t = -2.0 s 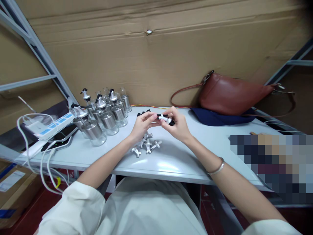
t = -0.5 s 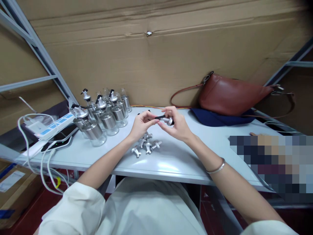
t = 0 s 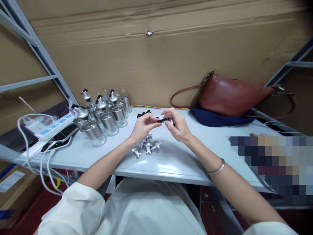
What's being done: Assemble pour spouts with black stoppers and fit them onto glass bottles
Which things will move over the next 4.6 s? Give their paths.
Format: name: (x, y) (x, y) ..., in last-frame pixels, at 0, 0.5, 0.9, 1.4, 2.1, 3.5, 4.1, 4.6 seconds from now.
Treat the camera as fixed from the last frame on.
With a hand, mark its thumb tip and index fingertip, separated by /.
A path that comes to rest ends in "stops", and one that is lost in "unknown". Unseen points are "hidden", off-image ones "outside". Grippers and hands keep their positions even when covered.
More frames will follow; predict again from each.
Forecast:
left hand: (163, 124)/(157, 123) (163, 126)/(158, 124) (163, 126)/(160, 123) (162, 124)/(163, 122) (162, 125)/(165, 120) (161, 122)/(160, 122) (163, 124)/(158, 123) (163, 125)/(156, 124)
right hand: (164, 122)/(163, 116) (166, 113)/(166, 115) (161, 113)/(164, 119) (162, 113)/(166, 120) (162, 118)/(166, 119) stops

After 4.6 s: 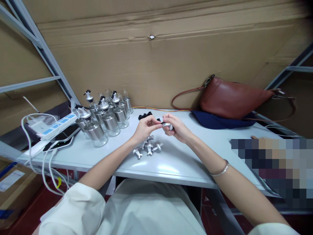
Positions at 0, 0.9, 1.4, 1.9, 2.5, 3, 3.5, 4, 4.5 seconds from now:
silver pour spout with black stopper: (168, 126) (167, 125) (168, 125) (167, 126) (173, 122) (176, 120) (183, 117) (176, 118) (173, 124)
glass bottle with steel sleeve: (85, 127) (85, 127) (85, 127) (85, 127) (85, 127) (77, 123) (118, 135) (165, 150) (168, 150)
left hand: (164, 126)/(158, 125) (164, 126)/(159, 124) (164, 128)/(162, 124) (162, 124)/(163, 120) (90, 94)/(92, 88) (79, 114)/(76, 113) unknown
right hand: (162, 119)/(166, 120) (163, 120)/(169, 117) (163, 118)/(166, 122) (162, 117)/(162, 121) (170, 111)/(166, 116) (173, 107)/(169, 113) (189, 98)/(180, 115) (181, 111)/(176, 110) (180, 121)/(172, 125)

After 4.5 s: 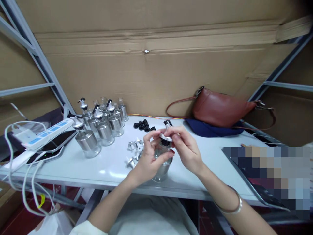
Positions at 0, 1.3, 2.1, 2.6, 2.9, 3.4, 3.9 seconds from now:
silver pour spout with black stopper: (166, 135) (169, 139) (37, 132) (67, 119) stops
glass bottle with steel sleeve: (162, 162) (164, 166) (57, 153) (76, 133) (76, 137) stops
left hand: (172, 153)/(160, 134) (174, 155)/(165, 146) (66, 135)/(30, 136) (79, 120)/(58, 120) (107, 131)/(103, 131) (149, 138)/(151, 139) (152, 143)/(153, 142)
right hand: (173, 133)/(165, 136) (167, 151)/(162, 149) (167, 156)/(158, 147) (152, 136)/(156, 144) (152, 147)/(159, 149) (154, 165)/(155, 156) (160, 156)/(164, 158)

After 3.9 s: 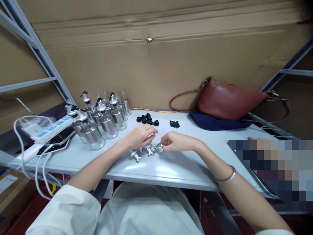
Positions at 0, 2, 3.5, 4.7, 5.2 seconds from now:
silver pour spout: (159, 148) hidden (160, 132) (161, 129) (161, 127)
left hand: (155, 136)/(157, 135) (155, 137)/(155, 139) (160, 142)/(160, 136) (157, 137)/(165, 133) (158, 136)/(161, 130)
right hand: (164, 149)/(167, 151) (142, 181)/(139, 186) (183, 121)/(181, 120) (169, 120)/(172, 119) (164, 122)/(167, 123)

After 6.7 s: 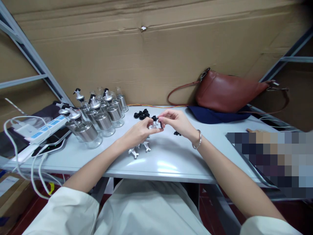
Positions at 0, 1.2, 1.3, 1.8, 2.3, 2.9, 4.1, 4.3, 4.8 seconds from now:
black spout lever: (161, 125) (159, 126) (158, 125) (155, 122) (154, 119) stops
left hand: (151, 132)/(162, 131) (154, 136)/(154, 131) (153, 134)/(154, 129) (152, 133)/(152, 128) (153, 130)/(150, 126) (154, 130)/(154, 122) (152, 130)/(152, 123) (154, 130)/(154, 123) (156, 132)/(157, 125)
right hand: (158, 119)/(159, 120) (155, 121)/(156, 122) (154, 125)/(155, 121) (155, 128)/(152, 119) (152, 128)/(149, 114) (154, 125)/(154, 114) (176, 120)/(176, 115) (170, 108)/(165, 113) (164, 117)/(163, 122)

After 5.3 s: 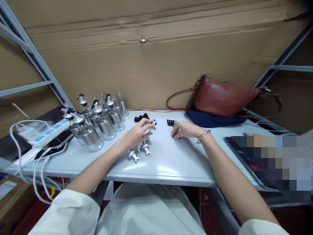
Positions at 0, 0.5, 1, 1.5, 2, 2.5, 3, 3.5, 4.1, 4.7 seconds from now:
silver pour spout: (153, 124) (152, 125) (154, 127) (155, 127) (156, 127) (155, 130) (167, 114) (166, 114) (170, 113) (159, 126)
small black spout cap: hidden hidden (159, 123) (159, 123) (160, 123) (161, 125) (171, 111) (171, 111) (176, 114) hidden
left hand: (152, 133)/(154, 129) (153, 134)/(156, 127) (153, 135)/(157, 131) (154, 137)/(157, 133) (154, 136)/(158, 130) (155, 139)/(155, 129) (142, 120)/(145, 118) (154, 118)/(155, 120) (148, 121)/(148, 125) (150, 122)/(148, 125)
right hand: (175, 138)/(173, 138) (162, 124)/(161, 124) (159, 125)/(161, 122) (158, 125)/(160, 125) (160, 125)/(155, 123) (160, 125)/(156, 126) (171, 109)/(170, 112) (170, 110)/(168, 112) (175, 113)/(176, 111) (160, 127)/(165, 124)

